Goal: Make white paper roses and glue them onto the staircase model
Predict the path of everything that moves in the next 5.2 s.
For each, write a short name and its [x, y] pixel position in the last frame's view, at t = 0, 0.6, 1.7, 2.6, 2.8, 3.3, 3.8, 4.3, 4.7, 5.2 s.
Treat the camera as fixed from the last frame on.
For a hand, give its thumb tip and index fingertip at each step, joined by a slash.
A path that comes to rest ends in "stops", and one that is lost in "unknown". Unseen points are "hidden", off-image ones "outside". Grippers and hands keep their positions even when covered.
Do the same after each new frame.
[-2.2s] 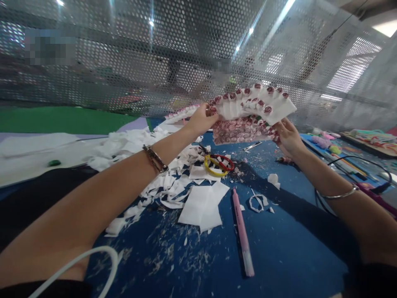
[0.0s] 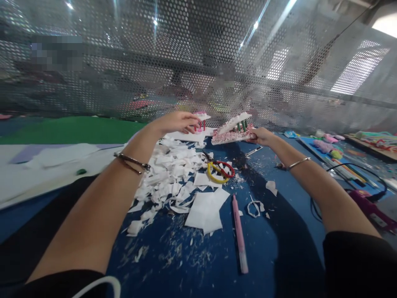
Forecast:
staircase model with green pillars and pink flowers: [234, 131] [236, 141] [238, 163] stops
white paper strip: [200, 210] [200, 210] [215, 200] [269, 161] [264, 180] [257, 191] [250, 219] [238, 244] [238, 234] [238, 225]
pink pen: [239, 233] [239, 233] [239, 233] [238, 227] [225, 216] [210, 215] [209, 210] stops
left hand: [199, 122]/[202, 124] [199, 140]/[203, 136] [215, 170]/[216, 144] [244, 276]/[249, 257] [229, 252]/[232, 240] [234, 248]/[233, 205] [248, 245]/[231, 259] [230, 233]/[220, 253] [236, 247]/[227, 237] [236, 257]/[223, 256]
right hand: [247, 128]/[245, 130] [257, 146]/[257, 145] [207, 177]/[216, 183] [285, 151]/[287, 140] [287, 170]/[285, 167] [263, 184]/[259, 188] [264, 191]/[256, 191] [244, 263]/[233, 248] [243, 257]/[238, 254] [237, 250]/[237, 247]

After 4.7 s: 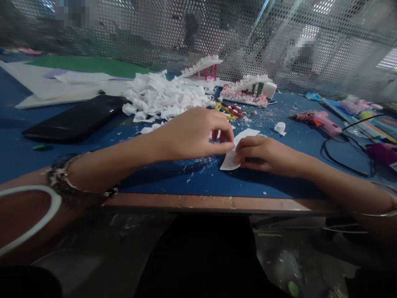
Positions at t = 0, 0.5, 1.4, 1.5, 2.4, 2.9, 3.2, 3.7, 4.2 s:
white paper strip: [238, 149] [239, 142] [239, 140] stops
left hand: [234, 148]/[227, 149] [233, 164]/[221, 166] [226, 164]/[225, 166] [229, 165]/[228, 166] [233, 159]/[228, 162] [227, 160]/[228, 159] [233, 165]/[230, 162] [232, 160]/[229, 161] [233, 159]/[230, 158]

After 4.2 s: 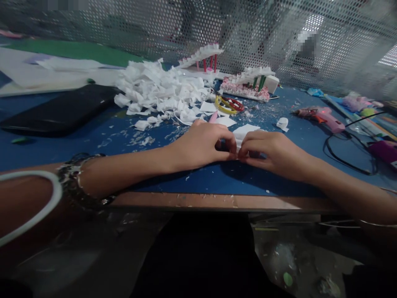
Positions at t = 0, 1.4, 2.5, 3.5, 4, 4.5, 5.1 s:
white paper strip: [243, 135] [253, 144] [253, 146] [254, 137] [250, 138] stops
left hand: [235, 156]/[231, 155] [246, 139]/[246, 143] [259, 137]/[250, 135] [259, 125]/[255, 125] [254, 123]/[248, 125] [253, 125]/[246, 130] [257, 128]/[245, 134]
right hand: [243, 159]/[243, 161] [252, 140]/[245, 143] [253, 137]/[257, 137] [258, 124]/[263, 127] [259, 135]/[248, 128] [255, 135]/[249, 132] [256, 135]/[250, 135]

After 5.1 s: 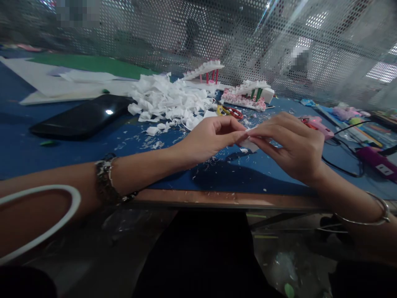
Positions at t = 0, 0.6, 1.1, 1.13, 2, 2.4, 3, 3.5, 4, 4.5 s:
white paper strip: [249, 142] [257, 144] [257, 146] [258, 146] [253, 149] [254, 150] [252, 148] [255, 149] [257, 148] [259, 149]
left hand: [254, 134]/[244, 139] [253, 145]/[250, 137] [256, 138]/[249, 139] [256, 138]/[249, 138] [252, 133]/[250, 132] [253, 139]/[252, 138] [254, 132]/[246, 137] [250, 141]/[250, 144] [252, 139]/[254, 136] [253, 136]/[250, 121]
right hand: [253, 140]/[248, 140] [252, 136]/[259, 137] [259, 137]/[261, 135] [258, 137]/[260, 134] [251, 136]/[256, 137] [250, 137]/[258, 132] [256, 141]/[245, 140] [251, 138]/[254, 139] [251, 135]/[259, 135] [253, 131]/[259, 134]

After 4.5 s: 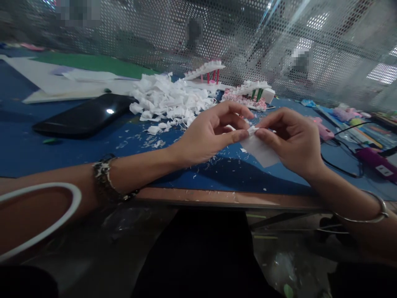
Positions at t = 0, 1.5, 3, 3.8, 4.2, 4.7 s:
white paper strip: [259, 148] [258, 145] [248, 142] [259, 143] [260, 150] [260, 148]
left hand: [253, 135]/[250, 121] [252, 129]/[247, 134] [255, 135]/[248, 143] [249, 136]/[257, 134] [259, 139]/[259, 130] [249, 135]/[252, 138]
right hand: [254, 131]/[259, 133] [256, 136]/[248, 132] [256, 143]/[249, 142] [255, 134]/[260, 135] [257, 140]/[263, 139] [251, 133]/[260, 136]

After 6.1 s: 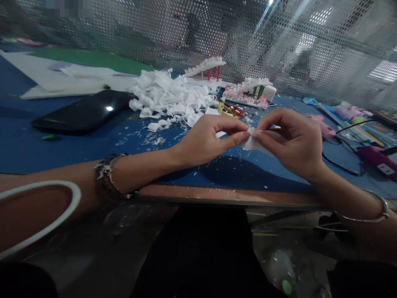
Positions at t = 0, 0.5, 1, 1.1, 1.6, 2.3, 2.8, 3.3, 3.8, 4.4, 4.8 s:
white paper strip: [252, 141] [260, 142] [260, 144] [259, 142] [259, 145] [259, 146] [257, 144] [249, 136] [253, 140] [256, 138] [256, 139]
left hand: [253, 135]/[252, 138] [251, 133]/[258, 137] [258, 132]/[247, 125] [256, 130]/[247, 123] [254, 135]/[253, 131] [256, 131]/[251, 130] [255, 136]/[257, 134] [255, 130]/[249, 136] [255, 132]/[251, 135] [251, 133]/[258, 133] [255, 134]/[252, 137]
right hand: [253, 133]/[258, 136] [260, 129]/[267, 134] [259, 136]/[267, 138] [256, 136]/[266, 139] [254, 133]/[258, 134] [257, 133]/[261, 131] [254, 134]/[261, 135] [256, 137]/[249, 134] [255, 133]/[258, 134] [257, 128]/[262, 132] [256, 132]/[265, 134]

